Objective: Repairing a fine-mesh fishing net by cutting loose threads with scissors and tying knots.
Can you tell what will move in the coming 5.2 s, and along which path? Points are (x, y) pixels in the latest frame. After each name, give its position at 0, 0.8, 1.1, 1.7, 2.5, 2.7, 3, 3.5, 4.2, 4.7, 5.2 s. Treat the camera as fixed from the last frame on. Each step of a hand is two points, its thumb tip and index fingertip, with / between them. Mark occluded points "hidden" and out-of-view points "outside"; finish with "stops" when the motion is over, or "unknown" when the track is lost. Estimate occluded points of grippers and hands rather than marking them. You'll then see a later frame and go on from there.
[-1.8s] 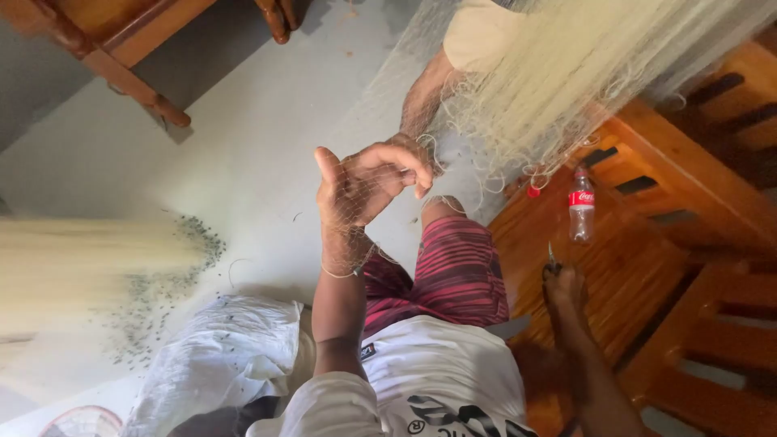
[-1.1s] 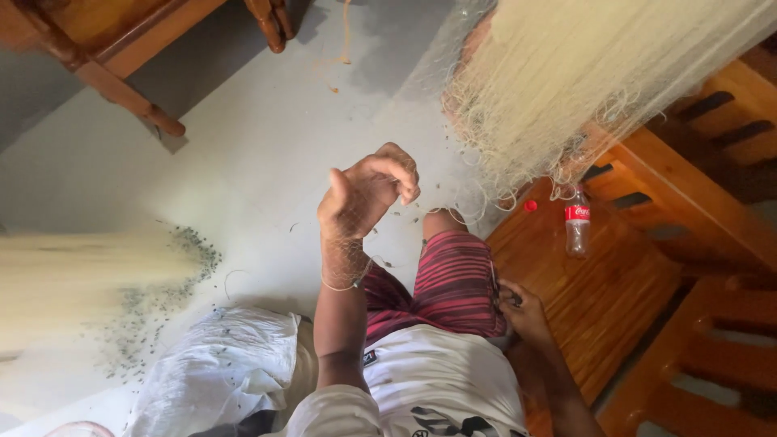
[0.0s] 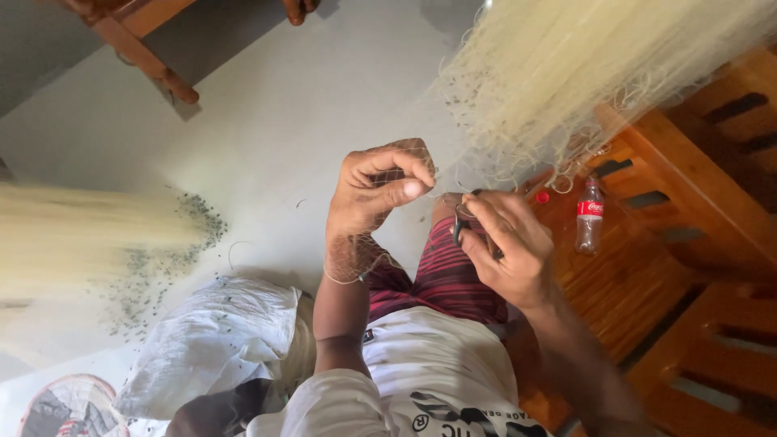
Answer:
black-handled scissors: (460, 221) (463, 211) (466, 213) (479, 211) (481, 211) (487, 216) (478, 219) (496, 200) stops
dark netting needle: (518, 280) (490, 259) (492, 259) (504, 258) (505, 258) (516, 264) (505, 266) (521, 265) stops
pale fine-mesh fishing net: (565, 75) (545, 66) (540, 71) (549, 77) (553, 79) (557, 78) (559, 76) (534, 80) (529, 84) (536, 84) (542, 85)
left hand: (429, 187)/(435, 178) (435, 208)/(442, 196) (426, 209)/(437, 201) (433, 212)/(443, 208) (438, 212)/(450, 204) (412, 191)/(429, 189) (398, 192)/(408, 189) (394, 192)/(402, 190) (403, 191)/(411, 188) (408, 184)/(412, 184) (414, 188)/(417, 185)
right hand: (459, 222)/(465, 198) (469, 214)/(466, 194) (471, 212)/(468, 192) (496, 210)/(479, 193) (502, 202)/(482, 190) (493, 210)/(490, 193) (485, 218)/(480, 198) (564, 208)/(485, 190) (508, 187)/(482, 188) (518, 195)/(481, 184) (524, 187)/(482, 187)

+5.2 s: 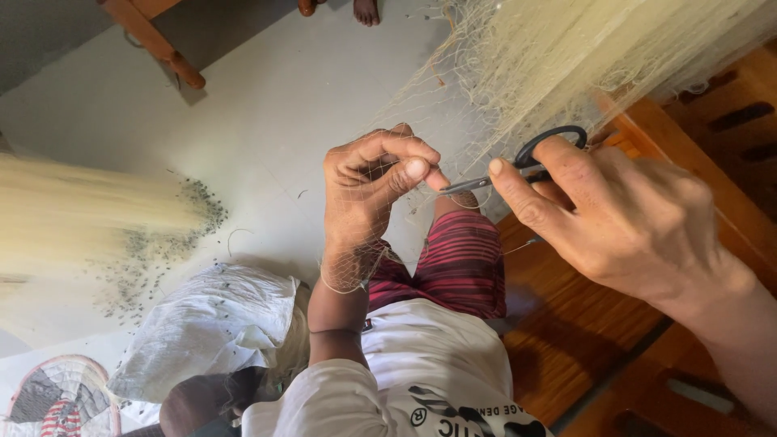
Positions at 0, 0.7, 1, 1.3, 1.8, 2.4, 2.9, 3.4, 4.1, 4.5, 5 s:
black-handled scissors: (510, 176) (520, 178) (534, 179) (536, 179) (542, 170) (530, 169) (526, 172) (533, 176) (532, 300) (538, 307) (538, 304)
dark netting needle: (535, 239) (548, 240) (568, 236) (571, 232) (593, 222) (577, 229) (569, 235) (574, 235) hidden hidden hidden
pale fine-mesh fishing net: (571, 58) (572, 60) (584, 56) (585, 59) (586, 54) (576, 55) (579, 55) (583, 54) (635, 19) (646, 34) (639, 34)
left hand: (434, 161)/(437, 159) (437, 167)/(443, 168) (443, 174)/(450, 180) (456, 170)/(467, 178) (454, 173)/(463, 178) (451, 174)/(456, 176) (449, 171)/(455, 180) (449, 171)/(454, 181) (448, 140)/(465, 143) (456, 179)/(488, 179) (464, 165)/(478, 178)
right hand: (544, 166)/(501, 165) (546, 170)/(508, 163) (558, 164)/(522, 169) (585, 164)/(524, 171) (604, 147)/(532, 168) (559, 162)/(524, 170) (566, 154)/(515, 170) (574, 156)/(518, 170) (523, 300)/(525, 296) (533, 311)/(534, 305) (534, 303)/(536, 302)

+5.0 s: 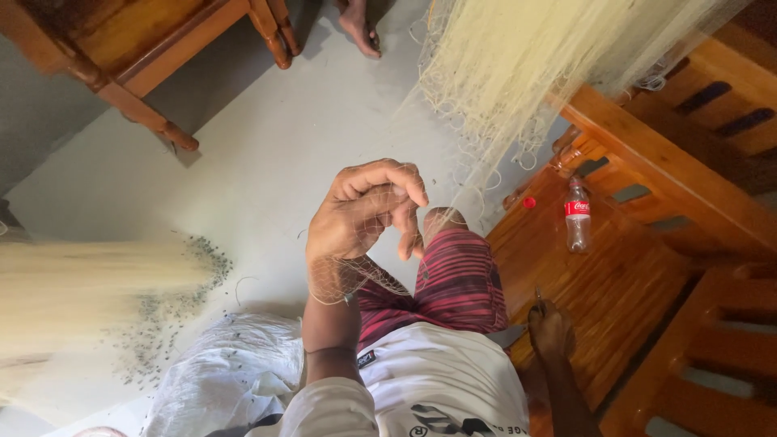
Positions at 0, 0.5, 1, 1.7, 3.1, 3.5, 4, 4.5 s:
dark netting needle: hidden hidden hidden hidden (444, 183) (414, 234) (490, 226) (477, 209)
pale fine-mesh fishing net: (528, 63) (539, 61) (520, 68) (511, 73) (543, 48) (536, 53) (511, 37) (527, 40)
left hand: (408, 194)/(422, 204) (431, 222)/(437, 218) (424, 210)/(433, 203) (420, 192)/(429, 193) (390, 264)/(409, 158) (398, 151)/(398, 165) (356, 141)/(362, 152) (421, 171)/(376, 178)
right hand: (536, 308)/(539, 307) (536, 312)/(538, 311) (538, 309)/(539, 306) (471, 259)/(492, 224) (401, 164)/(406, 161) (395, 186)/(386, 175) (455, 216)/(460, 204) (432, 202)/(437, 177)

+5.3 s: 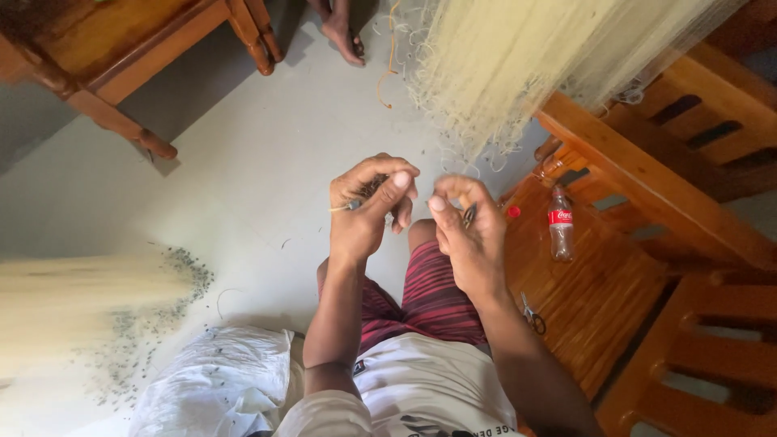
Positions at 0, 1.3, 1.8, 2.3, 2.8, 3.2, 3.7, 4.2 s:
dark netting needle: (469, 217) (481, 235) (450, 225) (399, 208) (401, 205) (402, 198) (411, 195) (502, 196)
pale fine-mesh fishing net: (528, 67) (487, 79) (498, 82) (488, 77) (481, 80) (495, 78) (482, 82) (477, 86)
left hand: (407, 174)/(417, 171) (383, 201)/(386, 195) (388, 209)/(394, 203) (381, 215)/(384, 203) (381, 208)/(382, 198) (391, 207)/(386, 194) (382, 200)/(379, 197) (376, 195)/(374, 192)
right hand: (437, 200)/(436, 193) (444, 232)/(454, 212) (485, 234)/(473, 210) (402, 216)/(396, 193) (407, 211)/(401, 198) (412, 202)/(407, 192) (416, 199)/(410, 196) (504, 194)/(491, 181)

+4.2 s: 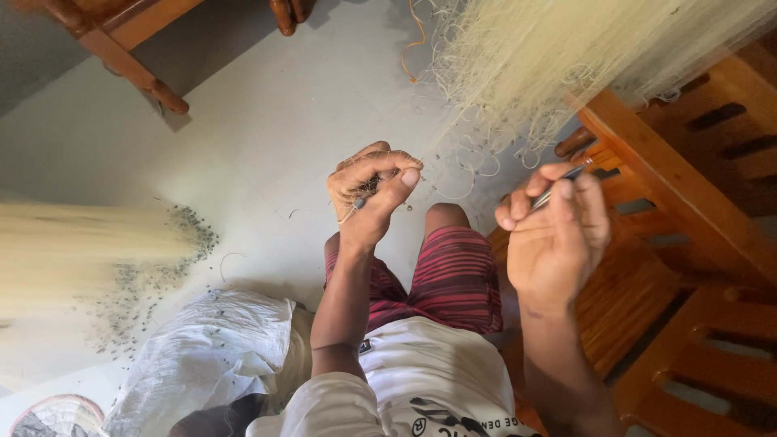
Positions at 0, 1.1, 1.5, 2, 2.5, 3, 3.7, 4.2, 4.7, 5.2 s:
dark netting needle: (556, 188) (647, 228) (663, 231) (604, 202) (431, 167) (417, 178) (407, 184) (436, 216) (439, 189) (445, 193)
pale fine-mesh fishing net: (552, 63) (539, 69) (538, 70) (547, 73) (544, 69) (542, 71) (550, 71) (551, 71) (551, 74) (547, 77)
left hand: (421, 172)/(418, 169) (412, 172)/(412, 170) (410, 172)/(410, 170) (410, 170)/(410, 172) (398, 178)/(398, 180) (406, 184)/(402, 187) (428, 187)/(427, 182) (419, 193)/(415, 190) (424, 198)/(422, 193) (423, 194)/(423, 190)
right hand: (560, 186)/(544, 170) (687, 231)/(681, 217) (697, 236)/(691, 221) (604, 208)/(571, 203) (426, 166)/(437, 158) (424, 175)/(427, 173) (412, 181)/(400, 169) (440, 223)/(434, 213) (450, 188)/(439, 181) (454, 189)/(445, 185)

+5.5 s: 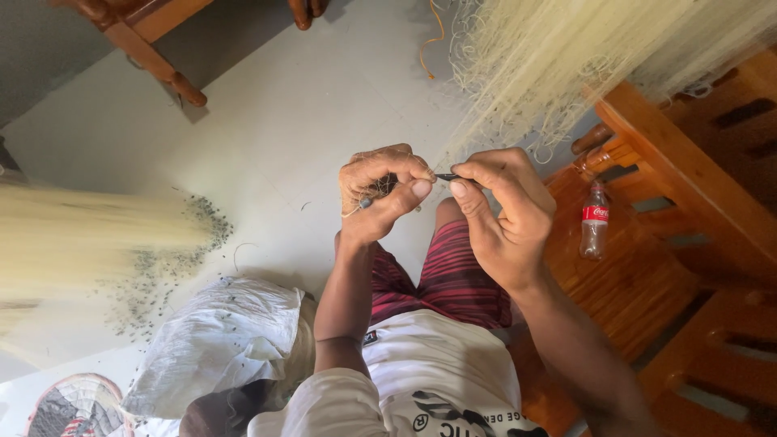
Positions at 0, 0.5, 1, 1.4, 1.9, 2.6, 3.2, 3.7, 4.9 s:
dark netting needle: (452, 177) (452, 185) (482, 219) (538, 224) (472, 274) (465, 261) hidden hidden (438, 198)
pale fine-mesh fishing net: (565, 61) (561, 61) (556, 66) (559, 65) (557, 64) (545, 77) (547, 81) (565, 77) (545, 79)
left hand: (431, 186)/(433, 178) (437, 181)/(434, 181) (435, 179)/(428, 182) (433, 179)/(432, 181) (434, 182)/(430, 183) (411, 174)/(420, 172) (402, 210)/(426, 209) (408, 199)/(413, 204) (401, 187)/(408, 198)
right hand: (460, 172)/(454, 168) (453, 180)/(452, 173) (466, 219)/(456, 202) (513, 215)/(508, 202) (453, 256)/(441, 257) (446, 246)/(438, 243) (421, 260)/(410, 256) (462, 250)/(446, 218) (451, 193)/(446, 198)

